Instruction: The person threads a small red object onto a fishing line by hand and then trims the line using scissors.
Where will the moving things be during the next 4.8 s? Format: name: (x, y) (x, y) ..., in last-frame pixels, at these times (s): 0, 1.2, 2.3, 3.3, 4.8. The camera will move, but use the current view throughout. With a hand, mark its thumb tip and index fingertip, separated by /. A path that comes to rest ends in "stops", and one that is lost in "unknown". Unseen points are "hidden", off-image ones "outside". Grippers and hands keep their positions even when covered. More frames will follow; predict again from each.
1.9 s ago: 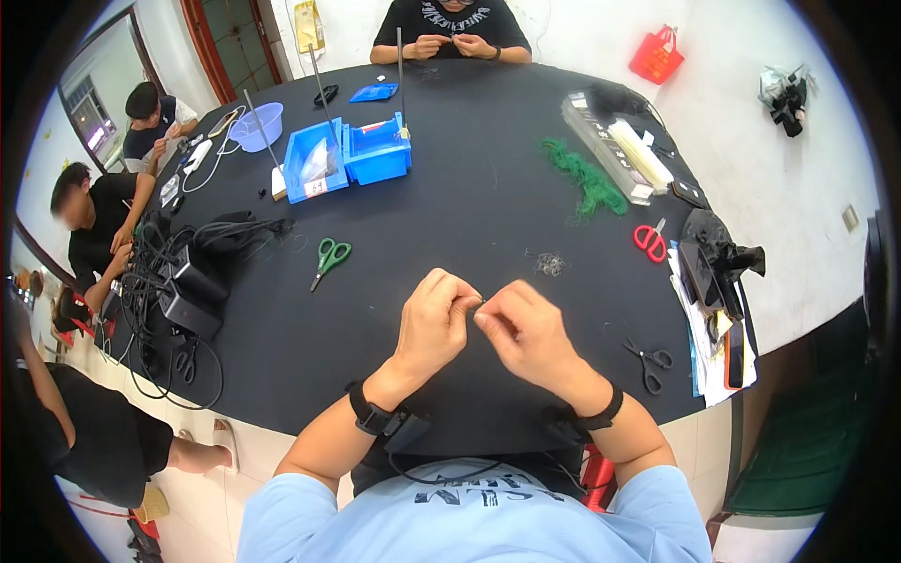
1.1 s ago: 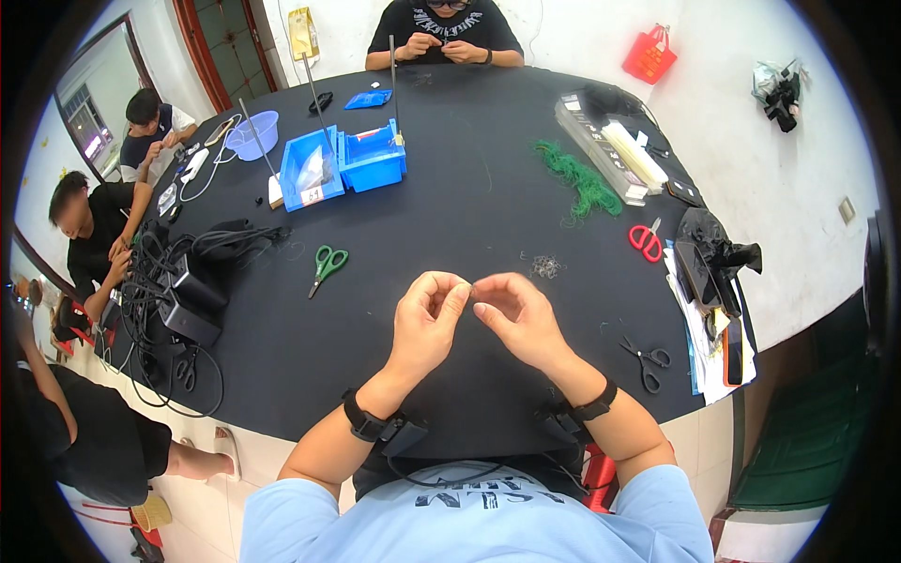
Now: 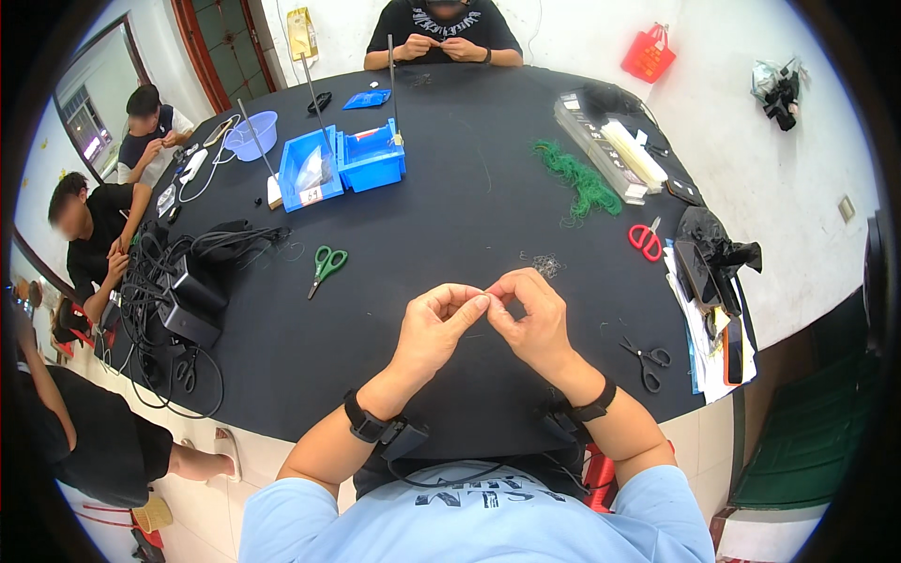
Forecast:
thin green fishing line with hook: (487, 294) (554, 249) (567, 255) (469, 259) (488, 314)
left hand: (478, 298)/(481, 297) (461, 283)/(462, 287) (460, 286)/(466, 288) (342, 238)/(357, 235) (476, 299)/(494, 312)
right hand: (494, 297)/(499, 292) (648, 215)/(647, 219) (676, 221)/(673, 226) (595, 280)/(596, 280) (495, 319)/(506, 309)

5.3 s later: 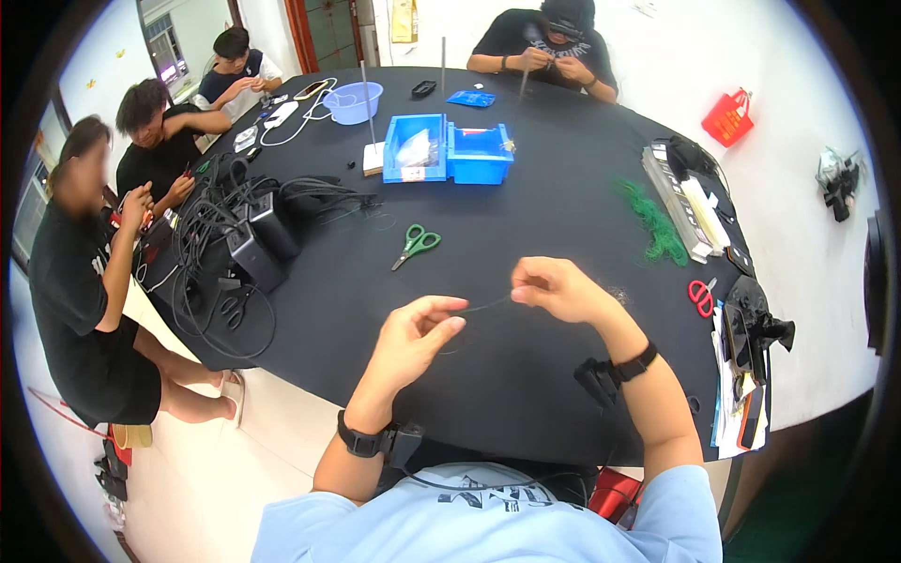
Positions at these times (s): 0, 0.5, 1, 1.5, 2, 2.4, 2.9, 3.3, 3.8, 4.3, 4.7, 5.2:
green-handled scissors: (417, 245) (417, 245) (417, 245) (417, 245) (413, 246) (458, 221) stops
thin green fishing line with hook: (487, 304) (377, 292) (364, 302) (365, 302) (356, 305) (350, 304) (342, 305) stops
thin green fishing line with hook: hidden hidden (384, 219) (384, 219) (384, 219) (384, 219) (381, 218) (356, 211) (381, 233) (335, 276) (337, 278) (312, 272)
left hand: (464, 325)/(468, 315) (359, 324)/(358, 315) (341, 335)/(338, 329) (337, 339)/(335, 335) (330, 344)/(328, 338) (326, 348)/(323, 340) (307, 355)/(301, 333) (311, 341)/(303, 323) (316, 327)/(310, 309) (334, 317)/(329, 293) (343, 302)/(335, 285) (300, 284)/(297, 272)
right hand: (514, 293)/(523, 291) (410, 271)/(413, 264) (409, 273)/(415, 266) (408, 266)/(415, 265) (416, 249)/(422, 245) (460, 227)/(470, 220) (392, 215)/(393, 211) (370, 204)/(379, 205) (352, 290)/(342, 285) (380, 249)/(373, 248) (355, 280)/(340, 269) (338, 281)/(350, 277)

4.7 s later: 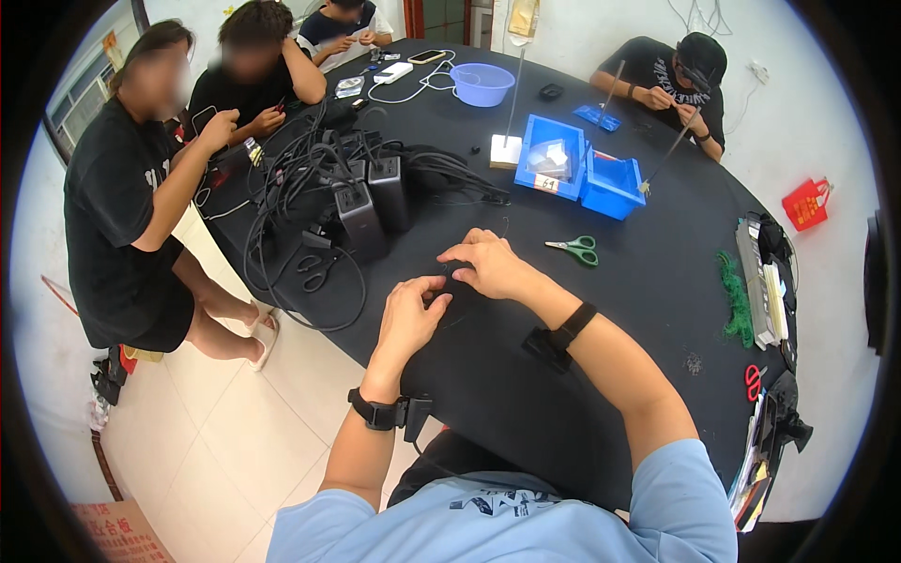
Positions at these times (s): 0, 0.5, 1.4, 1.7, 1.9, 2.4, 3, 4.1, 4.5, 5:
thin green fishing line with hook: (448, 272) (434, 263) (453, 272) (465, 285) (461, 282) (464, 272) (479, 279) (482, 309) (470, 315) (470, 315)
left hand: (444, 297)/(438, 275) (412, 271)/(411, 256) (425, 267)/(433, 256) (452, 287)/(452, 294) (439, 281)/(440, 293) (437, 284)/(440, 280) (456, 262)/(473, 260) (432, 311)/(436, 297) (449, 350)/(447, 336) (446, 353)/(444, 344)
right hand: (460, 276)/(445, 259) (454, 277)/(463, 274) (476, 259)/(472, 273) (483, 266)/(479, 275) (486, 266)/(481, 273) (494, 262)/(489, 267) (484, 330)/(466, 309) (521, 311)/(520, 315) (510, 314)/(512, 306) (511, 295)/(508, 289)

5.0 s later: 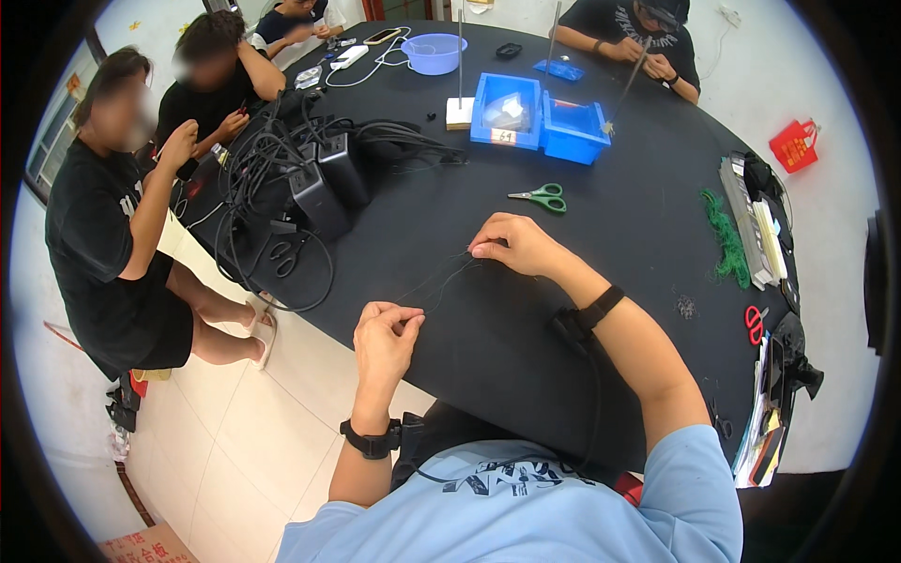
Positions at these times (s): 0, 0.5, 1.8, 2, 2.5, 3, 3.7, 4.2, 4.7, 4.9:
left hand: (418, 319)/(416, 310) (409, 322)/(407, 313) (407, 319)/(406, 312) (406, 318)/(404, 302) (462, 274)/(454, 265) (462, 275)/(456, 269) (419, 315)/(414, 298) (412, 319)/(407, 307) (391, 302)/(391, 301) (390, 303)/(391, 302)
right hand: (477, 252)/(475, 247) (477, 260)/(482, 255) (465, 266)/(474, 260) (465, 270)/(474, 265) (464, 263)/(471, 265) (461, 269)/(470, 272) (481, 267)/(475, 258) (495, 238)/(485, 229) (436, 201)/(428, 179) (423, 196)/(421, 174)

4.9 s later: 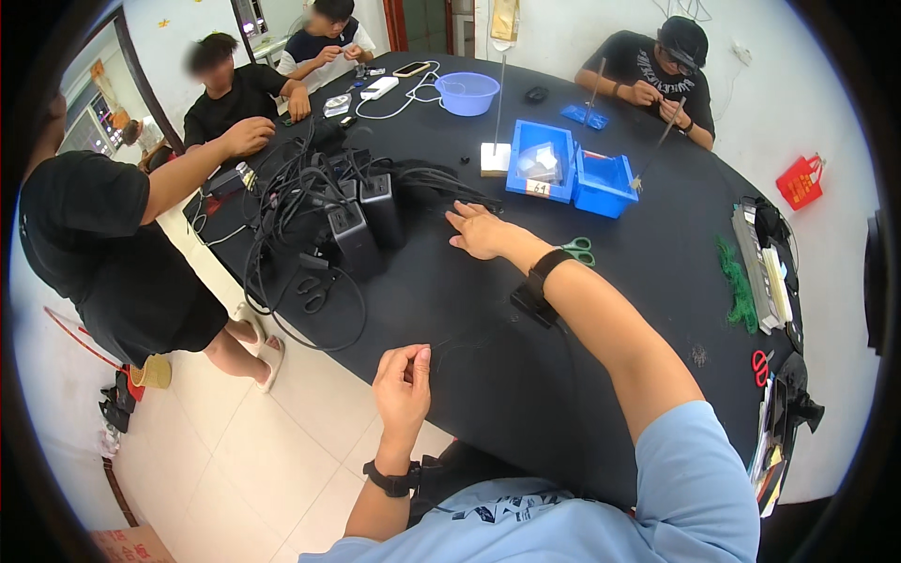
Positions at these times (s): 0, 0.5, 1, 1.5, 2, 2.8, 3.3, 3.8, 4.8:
thin green fishing line with hook: hidden (452, 243) (524, 283) (569, 380) (541, 355) (507, 360) (533, 366) stops
left hand: (424, 348)/(423, 347) (421, 346)/(421, 343) (437, 345)/(429, 330) (533, 382)/(544, 370) (504, 371)/(507, 363) (460, 389)/(463, 378) (444, 385)/(447, 378) (641, 360)/(646, 343) (650, 342)/(650, 337)
right hand: (454, 240)/(452, 217) (462, 245)/(468, 239) (526, 230)/(527, 237) (559, 362)/(563, 365) (543, 338)/(537, 327) (534, 330)/(530, 318) (611, 319)/(610, 301) (750, 359)/(745, 355) (707, 323)/(712, 319)

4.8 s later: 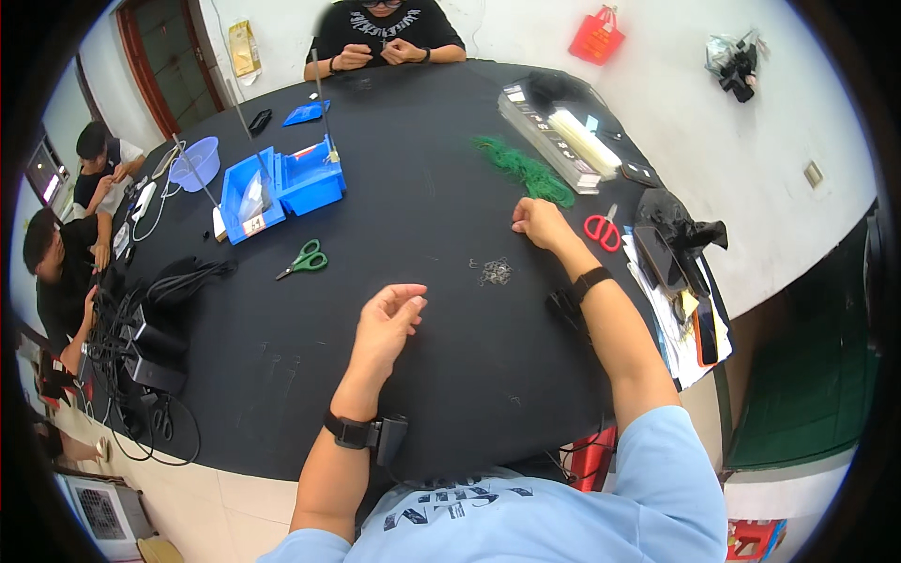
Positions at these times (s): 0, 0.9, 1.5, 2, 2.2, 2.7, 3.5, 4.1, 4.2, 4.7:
thin green fishing line with hook: hidden (441, 203) (404, 259) (420, 353) (424, 370) (427, 393) (453, 311) (454, 361) (454, 369) (455, 408)
left hand: (420, 298)/(423, 290) (433, 302)/(436, 297) (386, 274)/(402, 266) (377, 277)/(399, 275) (377, 278)/(397, 276) (401, 282)/(410, 282) (442, 311)/(447, 315) (422, 290)/(433, 294) stops
right hand: (514, 226)/(518, 218) (436, 199)/(438, 193) (416, 289)/(412, 282) (461, 450)/(467, 441) (473, 483)/(478, 472) (500, 462)/(486, 448) (464, 301)/(464, 303) (488, 259)/(495, 255) (488, 262)/(496, 259) (478, 260)/(484, 258)

